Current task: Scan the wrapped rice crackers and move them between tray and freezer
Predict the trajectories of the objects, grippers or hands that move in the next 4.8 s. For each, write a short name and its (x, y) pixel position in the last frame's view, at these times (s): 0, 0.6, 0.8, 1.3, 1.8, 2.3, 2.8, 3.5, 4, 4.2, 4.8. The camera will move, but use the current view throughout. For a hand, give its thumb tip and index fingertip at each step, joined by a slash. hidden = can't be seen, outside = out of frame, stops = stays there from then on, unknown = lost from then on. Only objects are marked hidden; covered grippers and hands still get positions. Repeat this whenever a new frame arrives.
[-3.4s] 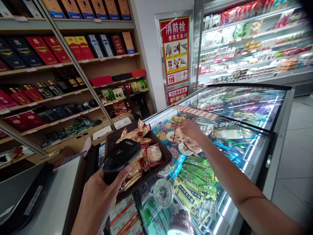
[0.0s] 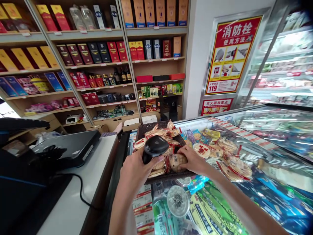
black handheld barcode scanner: (156, 147) (165, 155) (167, 154) (155, 146) (154, 145) (159, 148) (164, 152) (151, 145) (150, 145) (149, 145) (145, 131)
wrapped rice cracker pack: (178, 161) (192, 152) (195, 151) (219, 143) (225, 154) (225, 154) hidden hidden hidden hidden hidden
wrapped rice cracker pack: hidden hidden hidden (175, 157) (175, 159) (178, 145) (184, 143) (224, 155) (216, 162) (216, 162) hidden
left hand: (162, 155)/(152, 156) (170, 165)/(160, 165) (172, 165)/(162, 165) (161, 157)/(151, 164) (160, 155)/(150, 161) (165, 157)/(155, 162) (170, 164)/(158, 169) (155, 156)/(145, 165) (157, 156)/(145, 165) (155, 154)/(144, 164) (150, 142)/(141, 146)
right hand: (179, 167)/(177, 156) (186, 142)/(188, 137) (188, 140)/(189, 137) (215, 136)/(216, 132) (174, 149)/(171, 155) (184, 144)/(185, 144) (192, 142)/(190, 142) (229, 136)/(223, 133) (171, 155)/(170, 148) (169, 148)/(170, 144) (174, 134)/(175, 138)

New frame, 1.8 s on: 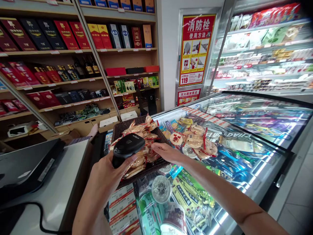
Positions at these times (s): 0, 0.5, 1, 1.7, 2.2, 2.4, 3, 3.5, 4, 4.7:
black handheld barcode scanner: (128, 146) (133, 148) (139, 151) (125, 146) (124, 147) (122, 147) (116, 133) (133, 131) (130, 131) (119, 131)
wrapped rice cracker pack: (152, 155) (154, 141) (158, 137) (194, 141) (188, 148) (188, 148) hidden hidden hidden hidden
wrapped rice cracker pack: hidden hidden hidden (149, 138) (149, 140) (148, 139) (146, 134) (156, 132) (173, 123) (178, 131)
left hand: (135, 155)/(126, 163) (140, 156)/(131, 163) (145, 163)/(135, 171) (130, 157)/(121, 169) (131, 157)/(121, 170) (129, 156)/(119, 169) (123, 144)/(114, 149) (137, 139)/(131, 146) (136, 139)/(127, 145) (126, 136)/(117, 139)
right hand: (151, 145)/(149, 151) (161, 138)/(161, 138) (167, 135)/(165, 135) (198, 124)/(193, 122) (148, 151)/(148, 144) (147, 144)/(148, 140) (151, 130)/(152, 133) (159, 120)/(161, 123) (178, 114)/(177, 115) (145, 132)/(141, 128)

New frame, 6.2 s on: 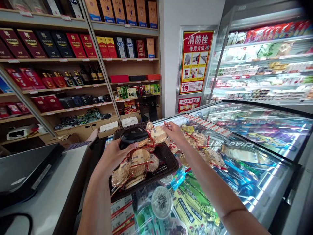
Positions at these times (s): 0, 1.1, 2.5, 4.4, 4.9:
wrapped rice cracker pack: (158, 134) (180, 138) hidden hidden hidden
wrapped rice cracker pack: hidden hidden (154, 132) hidden (180, 140)
right hand: (161, 126)/(163, 128) (162, 141)/(160, 141) (161, 134)/(161, 136) unknown

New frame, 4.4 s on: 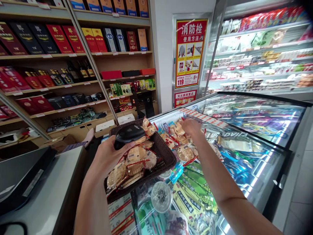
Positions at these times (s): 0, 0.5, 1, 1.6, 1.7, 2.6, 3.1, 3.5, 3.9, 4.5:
wrapped rice cracker pack: (136, 155) (137, 155) (150, 125) (174, 120) (182, 124) (187, 129) (187, 129) hidden hidden hidden
wrapped rice cracker pack: hidden hidden (146, 145) (146, 145) (146, 145) (156, 129) (149, 127) (165, 125) (164, 133) (176, 137)
left hand: (135, 142)/(126, 147) (133, 144)/(125, 148) (132, 141)/(124, 146) (132, 140)/(123, 147) (132, 141)/(122, 147) (135, 142)/(126, 146) (141, 144)/(134, 146) (138, 143)/(129, 147) stops

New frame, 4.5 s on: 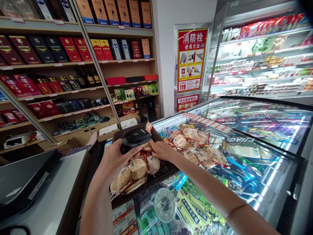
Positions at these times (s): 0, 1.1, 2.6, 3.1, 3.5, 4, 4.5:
wrapped rice cracker pack: (148, 149) (156, 142) (157, 138) (173, 125) (172, 136) (179, 140) hidden
left hand: (141, 146)/(133, 150) (140, 145)/(131, 147) (145, 150)/(139, 150) (142, 147)/(131, 153) stops
right hand: (153, 151)/(150, 142) (162, 137)/(158, 135) (165, 138)/(164, 139) (182, 124)/(177, 123) (176, 134)/(172, 136) (198, 124)/(194, 122) (167, 131)/(167, 131)

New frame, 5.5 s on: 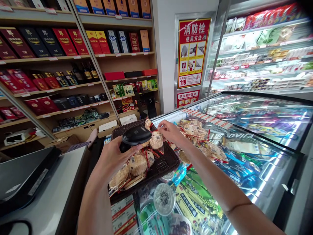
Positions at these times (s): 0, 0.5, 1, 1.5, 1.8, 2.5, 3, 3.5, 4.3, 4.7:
wrapped rice cracker pack: (156, 140) (152, 129) (169, 126) (180, 138) (180, 138) (180, 138) hidden hidden hidden hidden
wrapped rice cracker pack: (138, 164) (138, 164) (138, 164) (138, 164) (138, 164) (138, 165) (154, 139) (155, 127) (153, 123) (154, 132)
right hand: (158, 130)/(158, 130) (159, 125)/(159, 125) (175, 120)/(172, 118) (182, 124)/(181, 125) (153, 142)/(155, 143) (141, 170)/(143, 156) (156, 137)/(157, 132) (165, 125)/(161, 126) (160, 125)/(161, 123) (158, 127)/(159, 128)

